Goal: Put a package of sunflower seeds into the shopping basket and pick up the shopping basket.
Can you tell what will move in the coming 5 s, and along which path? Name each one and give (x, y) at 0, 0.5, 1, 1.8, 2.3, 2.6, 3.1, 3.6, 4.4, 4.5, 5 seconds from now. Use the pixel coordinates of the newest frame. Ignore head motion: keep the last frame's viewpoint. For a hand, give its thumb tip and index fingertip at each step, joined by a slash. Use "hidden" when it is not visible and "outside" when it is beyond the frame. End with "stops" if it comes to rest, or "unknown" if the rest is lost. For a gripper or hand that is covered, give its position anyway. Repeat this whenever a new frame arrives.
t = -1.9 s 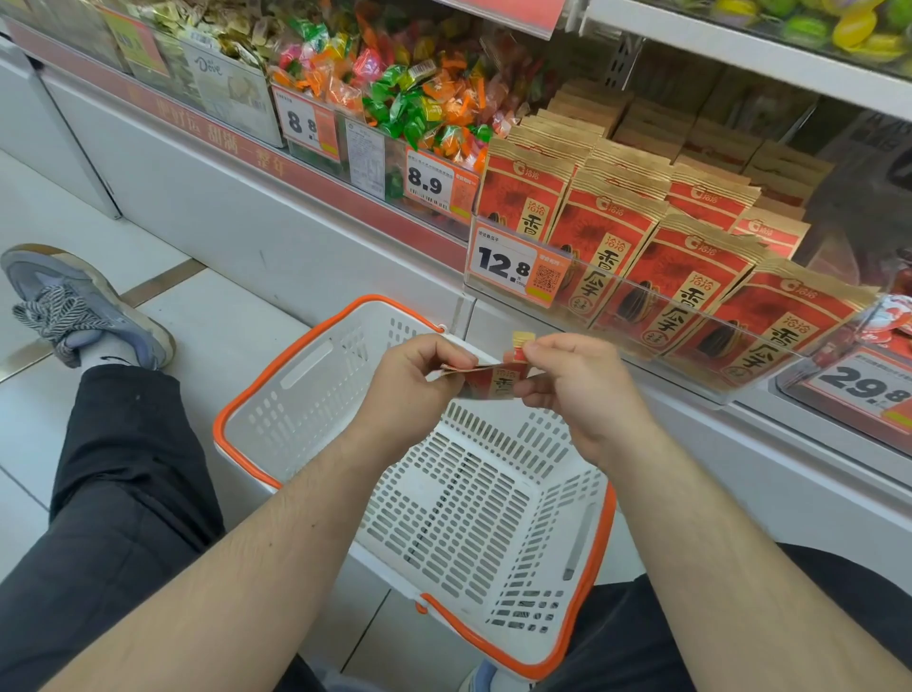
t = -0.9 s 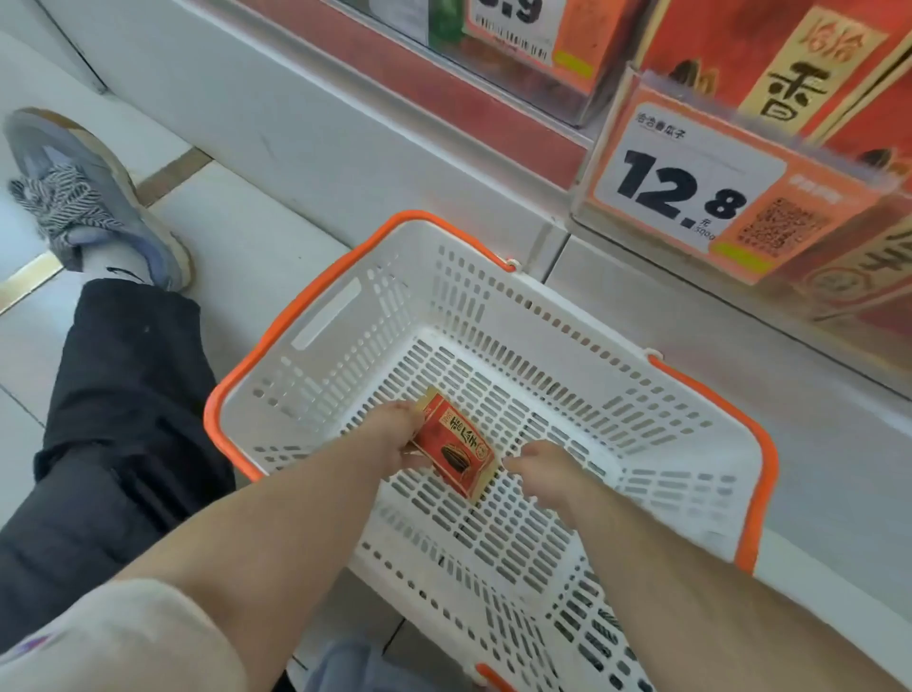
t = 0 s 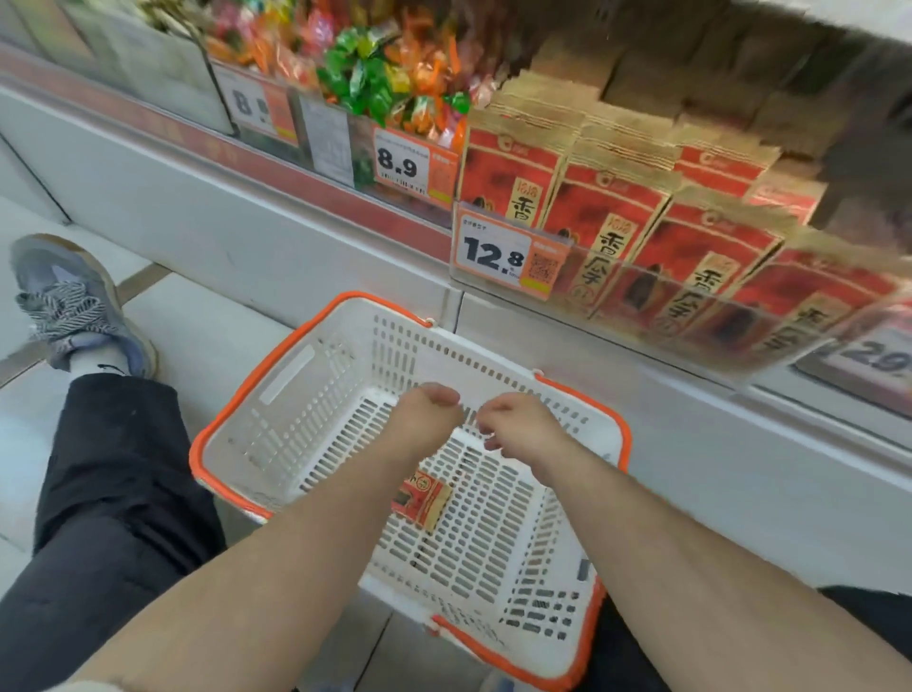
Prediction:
red and tan sunflower seed packet: (791, 307) (791, 307) (763, 293) (825, 207) (782, 184) (581, 333) (512, 410) (510, 386) (507, 335) (506, 338) (524, 396)
left hand: (460, 411)/(460, 398) (607, 324)/(619, 306) (762, 269)/(813, 196) (758, 268)/(804, 185) (834, 36)/(888, 10) (576, 224)/(607, 239) (483, 322)/(502, 328) (476, 296)/(498, 302) (501, 346)/(508, 309) (502, 349)/(500, 309) (569, 414)/(551, 355)
right hand: (483, 421)/(477, 430) (633, 316)/(616, 321) (818, 266)/(822, 251) outside/(898, 181) outside (658, 251)/(668, 224) (574, 315)/(563, 346) (530, 349)/(537, 393) (528, 426)/(521, 399) (522, 430)/(527, 405) (561, 335)/(560, 373)

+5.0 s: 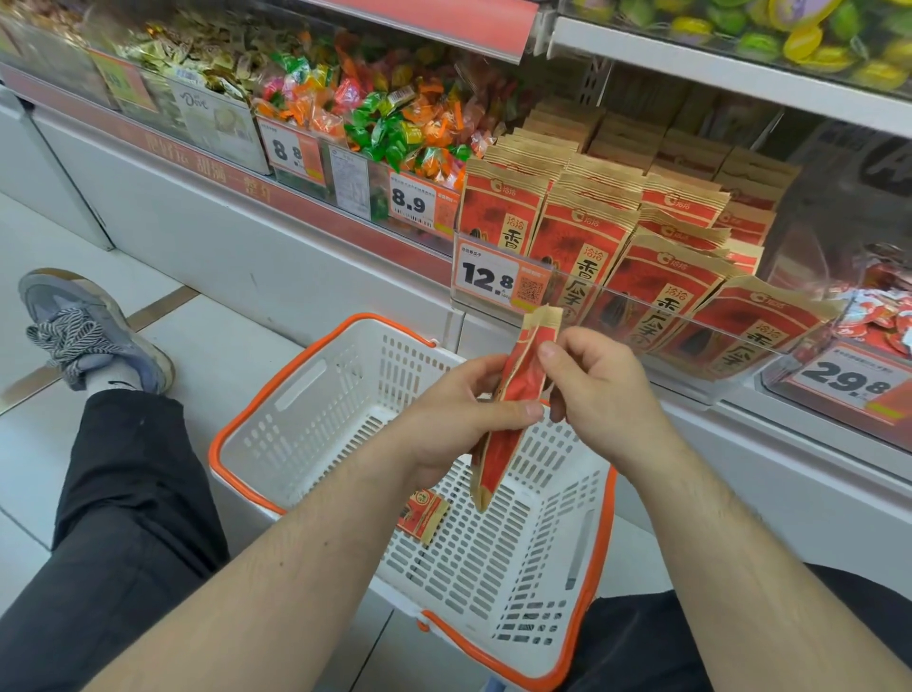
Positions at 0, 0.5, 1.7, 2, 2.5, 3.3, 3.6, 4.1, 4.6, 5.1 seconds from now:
red and tan sunflower seed packet: (513, 404) (516, 405) (495, 393) (508, 402) (502, 393) (496, 377) (508, 400) (521, 413) (501, 390) (507, 400)
left hand: (546, 411)/(535, 363) (544, 409)/(547, 389) (487, 381)/(511, 361) (486, 390)/(519, 367) (486, 375)/(514, 348) (514, 377)/(496, 348) (523, 421)/(520, 360) (518, 441)/(541, 381) (501, 413)/(513, 373) (494, 400)/(537, 370)
right hand: (541, 343)/(540, 376) (540, 344)/(532, 374) (522, 368)/(527, 378) (555, 343)/(545, 377) (529, 360)/(523, 367) (499, 444)/(514, 382) (537, 346)/(524, 359) (542, 354)/(529, 380) (507, 438)/(517, 459) (496, 401)/(507, 383)

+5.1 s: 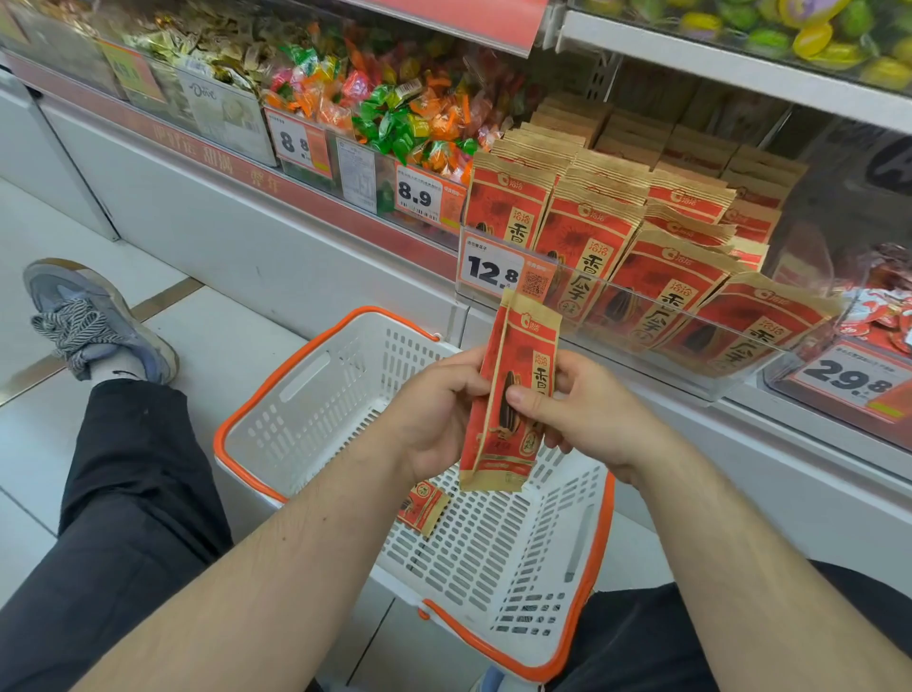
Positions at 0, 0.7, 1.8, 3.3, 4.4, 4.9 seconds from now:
red and tan sunflower seed packet: (510, 392) (511, 359) (577, 348) hidden (725, 316) (725, 316)
red and tan sunflower seed packet: (742, 327) (742, 327) (742, 327) (797, 294) (531, 415) (516, 399)
left hand: (498, 392)/(540, 363) (488, 370)/(506, 346) (553, 344)/(572, 313) (802, 229)/(801, 228) (500, 315)/(527, 331) (481, 305)/(512, 316)
right hand: (500, 393)/(511, 376) (524, 370)/(538, 353) (589, 355)/(600, 330) outside/(881, 215) (569, 315)/(542, 342) (536, 348)/(534, 386)

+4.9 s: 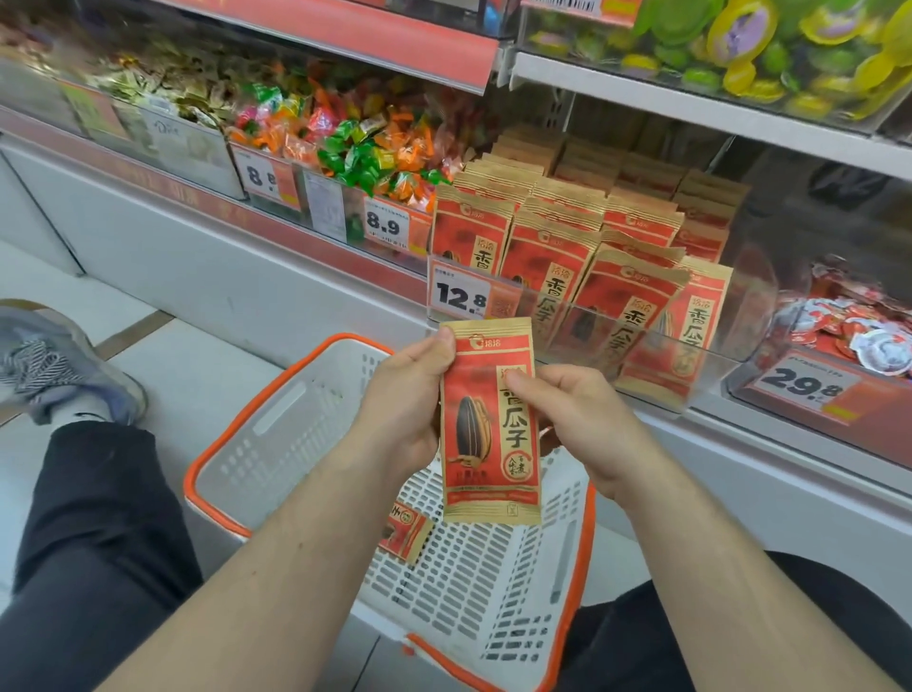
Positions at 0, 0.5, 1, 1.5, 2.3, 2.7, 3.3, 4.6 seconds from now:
red and tan sunflower seed packet: (490, 422) (493, 383) (496, 380) (473, 428) (479, 418) (480, 409) (474, 413) (466, 405)
left hand: (450, 332)/(481, 341) (472, 354)/(491, 350) (488, 387)/(492, 355) (498, 429)/(496, 403) (499, 416)/(499, 408) (482, 408)/(489, 406) (481, 412)/(513, 415) (446, 391)/(501, 384)
right hand: (504, 372)/(506, 409) (505, 396)/(498, 397) (503, 413)/(496, 404) (507, 392)/(495, 419) (490, 404)/(505, 440) (485, 464)/(491, 491) (452, 465)/(475, 480) (495, 472)/(486, 410)

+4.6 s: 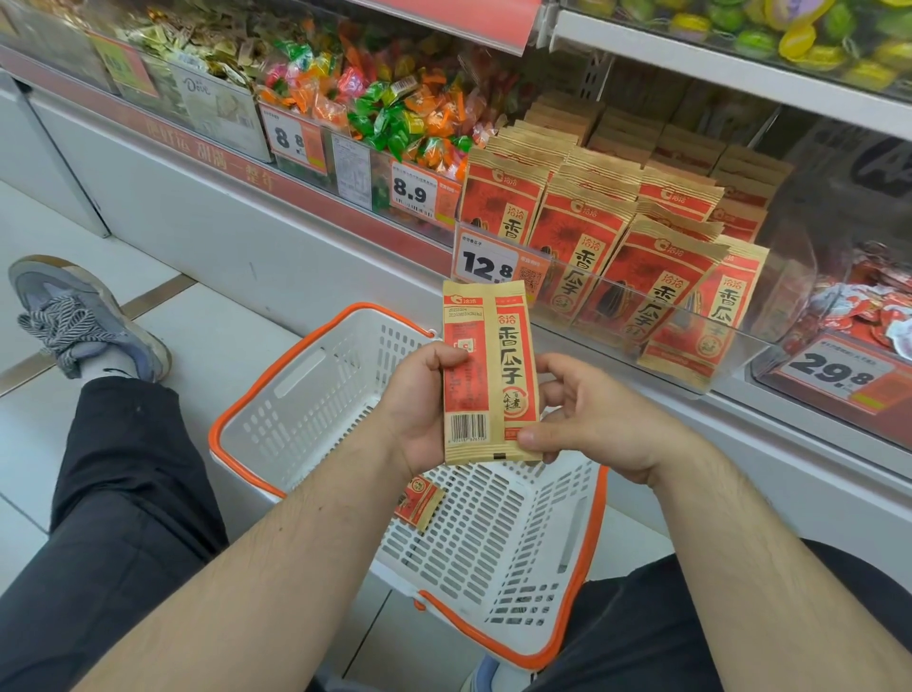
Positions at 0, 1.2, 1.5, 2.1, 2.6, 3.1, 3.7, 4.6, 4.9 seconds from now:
red and tan sunflower seed packet: (489, 372) (510, 413) (484, 391) (472, 396) (512, 387) (509, 373) (515, 420) outside (877, 223)
left hand: (470, 357)/(525, 354) (538, 413)/(539, 399) (509, 373)/(507, 380) (500, 404)/(498, 390) (475, 431)/(522, 378) (491, 398)/(511, 364) (507, 398)/(513, 409) (674, 280)/(678, 248) (652, 304)/(657, 286)
right hand: (515, 438)/(508, 379) (528, 359)/(516, 390) (490, 457)/(508, 475) (480, 461)/(494, 471) (512, 407)/(516, 383) (519, 372)/(520, 357) (520, 400)/(514, 413) outside (800, 269)/(828, 245)

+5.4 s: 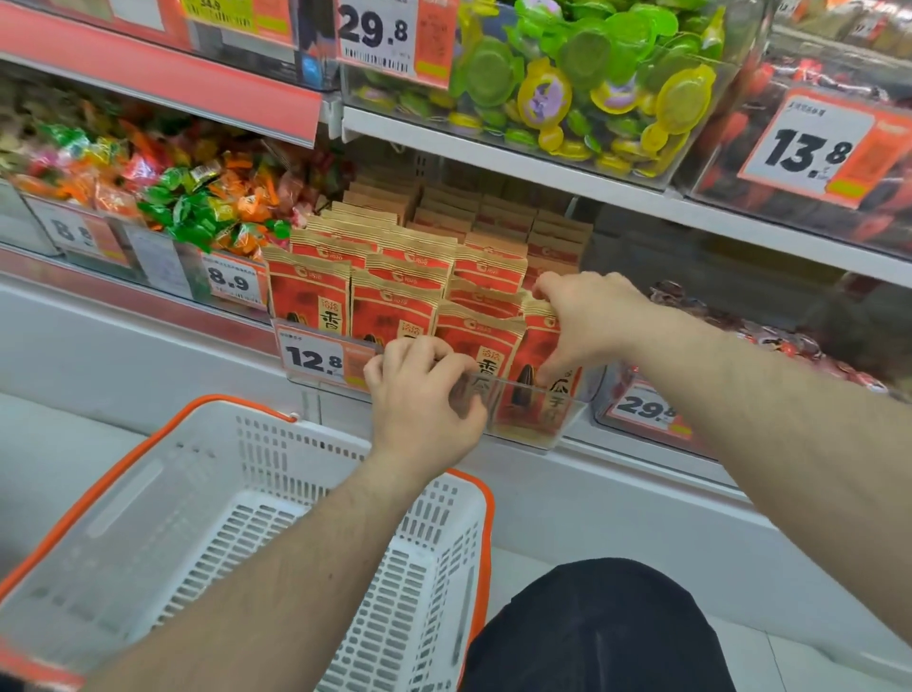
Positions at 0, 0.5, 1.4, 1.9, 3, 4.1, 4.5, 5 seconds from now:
red and tan sunflower seed packet: (544, 367) (550, 335) stops
white shopping basket with orange handles: (278, 564) (278, 564) (278, 564) (278, 564) (278, 564) (310, 598) (283, 606) (279, 603)
clear plastic bin of sunflower seed packets: (430, 324) (430, 324) (436, 327) (436, 314) (466, 292) stops
left hand: (477, 395)/(471, 374) (474, 401)/(471, 373) (425, 372)/(375, 347) (399, 348)/(392, 342) (423, 325)/(418, 311) (138, 524)/(61, 499) (166, 481)/(157, 457) (316, 541)/(315, 532)
right hand: (527, 380)/(533, 304) (534, 334)/(559, 291) (537, 401)/(547, 375) (506, 414)/(514, 376) (518, 375)/(533, 354) (260, 491)/(261, 482) (394, 561)/(433, 550) (423, 516)/(450, 509)

